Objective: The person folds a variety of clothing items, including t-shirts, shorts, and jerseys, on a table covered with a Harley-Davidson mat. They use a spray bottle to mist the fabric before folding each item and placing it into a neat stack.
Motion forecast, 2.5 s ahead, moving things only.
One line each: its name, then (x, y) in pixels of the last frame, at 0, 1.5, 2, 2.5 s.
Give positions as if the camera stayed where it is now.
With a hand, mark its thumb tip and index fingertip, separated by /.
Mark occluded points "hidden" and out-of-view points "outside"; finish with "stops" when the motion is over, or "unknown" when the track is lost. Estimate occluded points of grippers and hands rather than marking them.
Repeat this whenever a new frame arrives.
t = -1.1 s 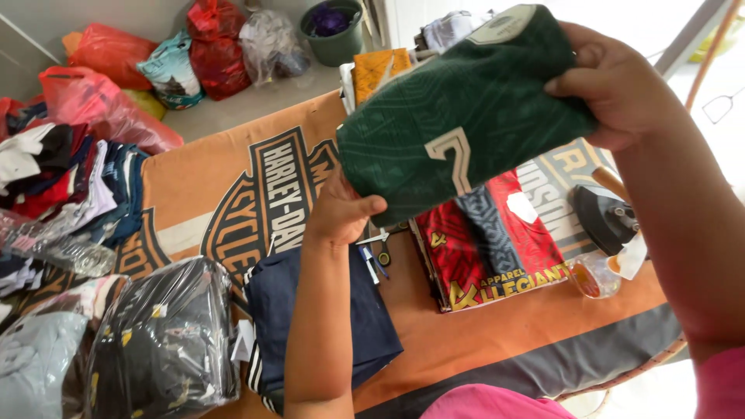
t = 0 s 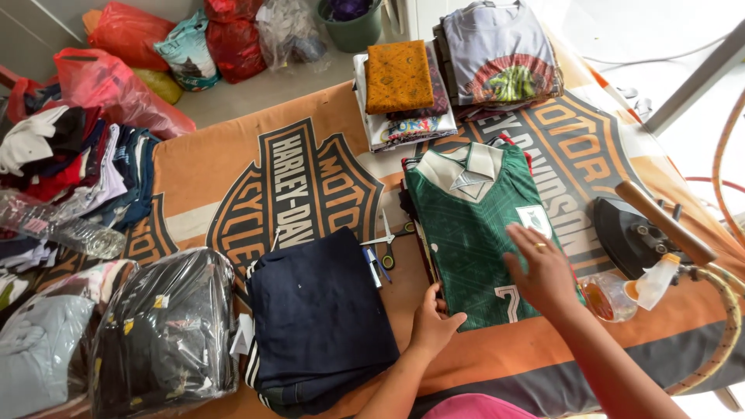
clear spray bottle with white nozzle: (623, 292) (623, 292) (431, 365) (415, 345)
folded navy shorts: (319, 310) (297, 309) (318, 311) (318, 311)
left hand: (463, 315)/(443, 283) (327, 336)/(331, 324) (410, 404)/(411, 387) (383, 404)/(388, 400)

